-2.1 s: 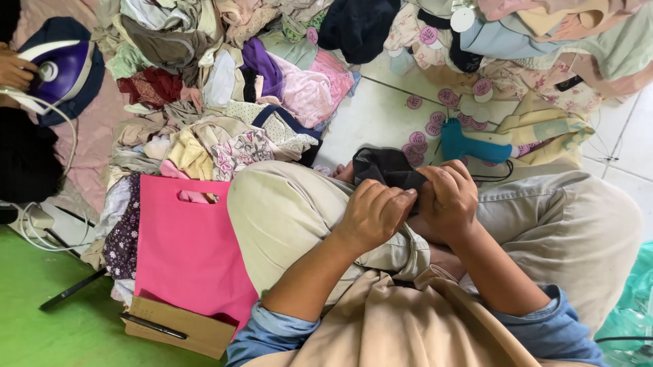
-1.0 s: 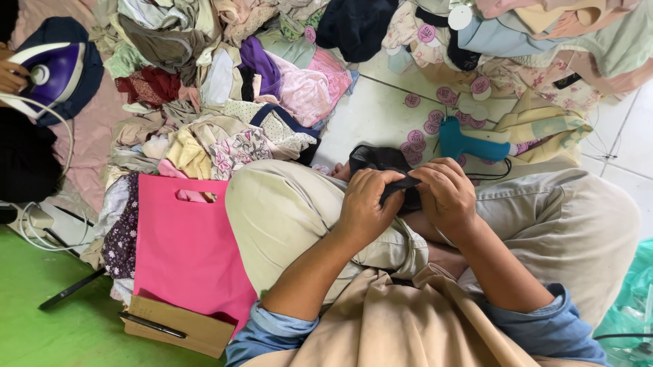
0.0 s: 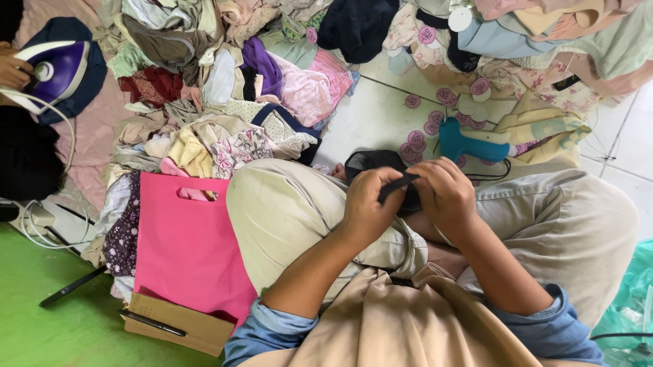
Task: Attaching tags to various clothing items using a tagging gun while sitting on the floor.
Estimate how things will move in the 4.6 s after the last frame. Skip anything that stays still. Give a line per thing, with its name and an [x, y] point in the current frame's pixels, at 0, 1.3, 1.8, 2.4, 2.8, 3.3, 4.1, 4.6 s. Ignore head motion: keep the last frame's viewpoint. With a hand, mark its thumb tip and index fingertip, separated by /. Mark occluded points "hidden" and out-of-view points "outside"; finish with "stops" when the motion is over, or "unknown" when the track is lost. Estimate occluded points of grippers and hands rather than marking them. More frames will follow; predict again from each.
right hand: [416, 172]/[408, 169] [402, 179]/[405, 170] [405, 179]/[407, 173] [407, 175]/[410, 174] stops

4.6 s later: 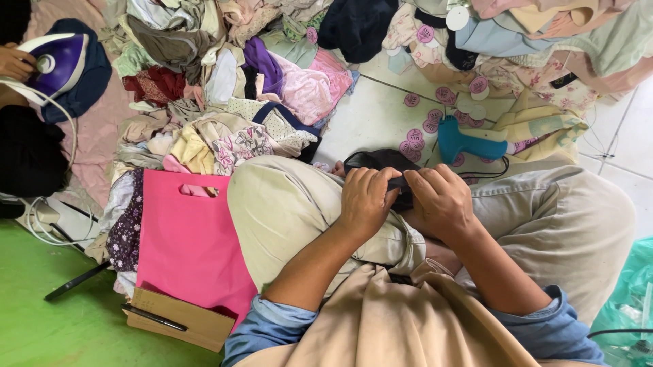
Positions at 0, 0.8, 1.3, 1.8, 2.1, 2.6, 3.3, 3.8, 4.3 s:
black garment: [387, 169] [391, 172] [392, 170] [392, 168] [391, 167] [400, 184] [393, 176] [391, 174] [388, 171]
blue tagging gun: [466, 142] [466, 142] [466, 142] [466, 142] [466, 142] [454, 141] [442, 206] [430, 204] [423, 209]
left hand: [403, 176]/[395, 170] [404, 171]/[403, 165] [403, 172]/[404, 164] [406, 172]/[407, 167] [404, 178]/[404, 171] [386, 170]/[383, 167] [384, 166]/[382, 158] [383, 167]/[381, 162] [385, 173]/[384, 167]
right hand: [410, 176]/[403, 175] [420, 170]/[410, 164] [422, 169]/[413, 166] [415, 172]/[413, 171] [413, 173]/[412, 170] [457, 152]/[457, 129] [443, 238]/[432, 196] [426, 231]/[420, 193] [419, 233]/[415, 193]

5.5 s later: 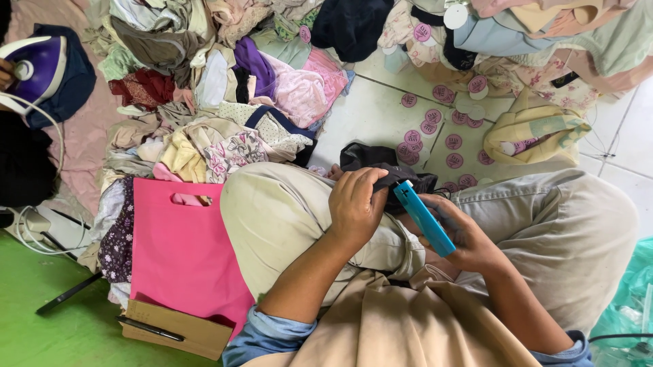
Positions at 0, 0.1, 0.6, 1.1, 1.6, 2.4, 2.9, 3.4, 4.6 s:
black garment: [386, 170] [386, 170] [387, 169] [387, 169] [383, 170] [375, 170] [373, 172] [375, 172] [378, 173]
blue tagging gun: [425, 218] [426, 218] [429, 219] [425, 219] [422, 212] [425, 193] [426, 196] [434, 201] [428, 206]
left hand: [385, 171]/[384, 169] [383, 171]/[385, 169] [384, 174]/[387, 170] [383, 171]/[384, 173] [384, 176]/[385, 173] [392, 179]/[394, 167] [392, 186]/[392, 171] [393, 183]/[397, 168] [395, 182]/[400, 165]
right hand: [423, 245]/[418, 204] [424, 243]/[419, 202] [423, 246]/[419, 204] [421, 245]/[416, 204] [416, 236]/[415, 196] [420, 207]/[427, 180] [418, 196]/[431, 178] [422, 191]/[422, 186] [418, 193]/[430, 177]

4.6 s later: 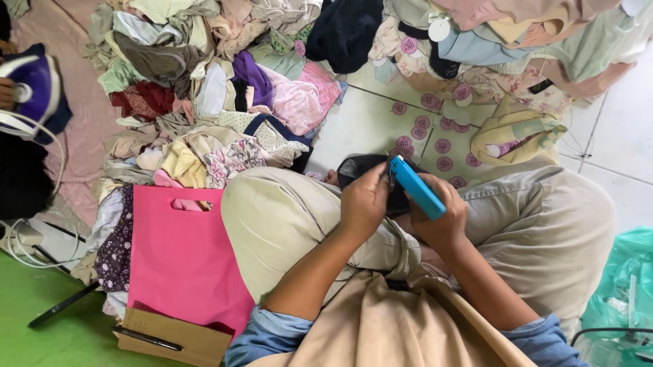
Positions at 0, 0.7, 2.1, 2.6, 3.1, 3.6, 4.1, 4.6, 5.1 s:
black garment: [369, 171] [385, 183] [389, 184] [391, 182] [392, 181] [386, 186] [385, 184] stops
blue tagging gun: [417, 188] [427, 182] [427, 171] [433, 142] [445, 146] stops
left hand: [386, 180]/[390, 163] [370, 161]/[373, 158] [371, 163]/[372, 164] [369, 162]/[370, 162] [373, 162]/[373, 163] [376, 165]/[377, 166] [375, 160]/[375, 150] [382, 176]/[383, 170] [383, 175]/[385, 171]
right hand: [409, 190]/[418, 174] [406, 188]/[430, 211] [431, 193]/[430, 161] [442, 156]/[448, 133] [416, 145]/[416, 134] [391, 146]/[390, 144] [396, 176]/[397, 179] [405, 171]/[404, 174] [398, 168]/[400, 166]

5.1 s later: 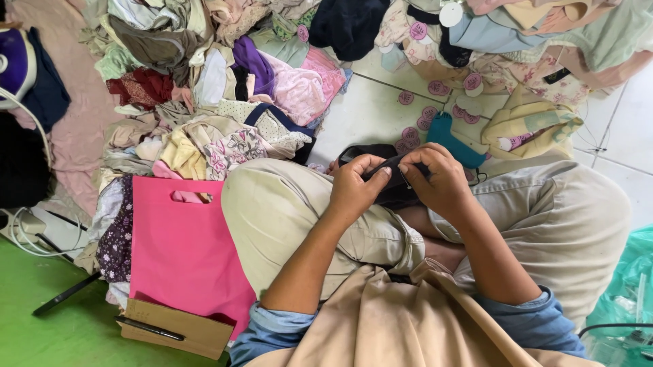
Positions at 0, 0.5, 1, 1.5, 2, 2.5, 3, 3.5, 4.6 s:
black garment: [390, 176] [385, 175] [384, 172] [384, 164] [385, 167] [387, 169] [393, 176] stops
left hand: [386, 172]/[388, 168] [386, 173]/[388, 167] [393, 175]/[392, 170] [400, 185]/[405, 182] [402, 188]/[406, 185] [403, 182]/[404, 179] [401, 179]/[399, 164] [398, 177]/[400, 172] [398, 179]/[404, 169]
right hand: [402, 165]/[404, 163] [394, 167]/[398, 167] [396, 170]/[401, 168] [409, 173]/[410, 163] [416, 173]/[411, 171] [426, 178]/[413, 170] [414, 171]/[410, 165] [405, 170]/[408, 167] [418, 175]/[413, 173]

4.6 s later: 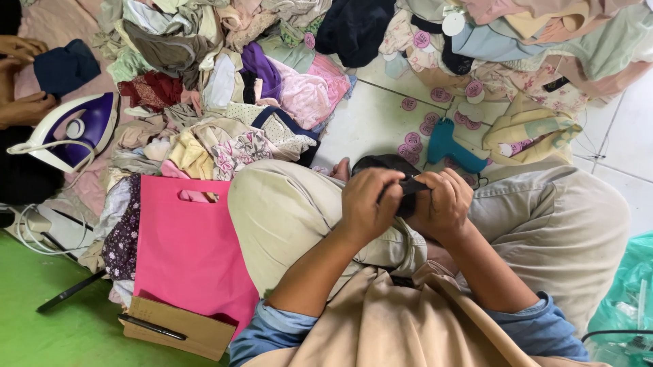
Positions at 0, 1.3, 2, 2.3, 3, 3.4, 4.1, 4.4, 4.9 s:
left hand: [401, 182]/[406, 172] [399, 186]/[401, 191] [415, 195]/[410, 170] [413, 195]/[408, 170] [413, 181]/[403, 179] [407, 181]/[400, 175] [406, 184]/[406, 173] [404, 182]/[408, 173] [408, 186]/[409, 176]

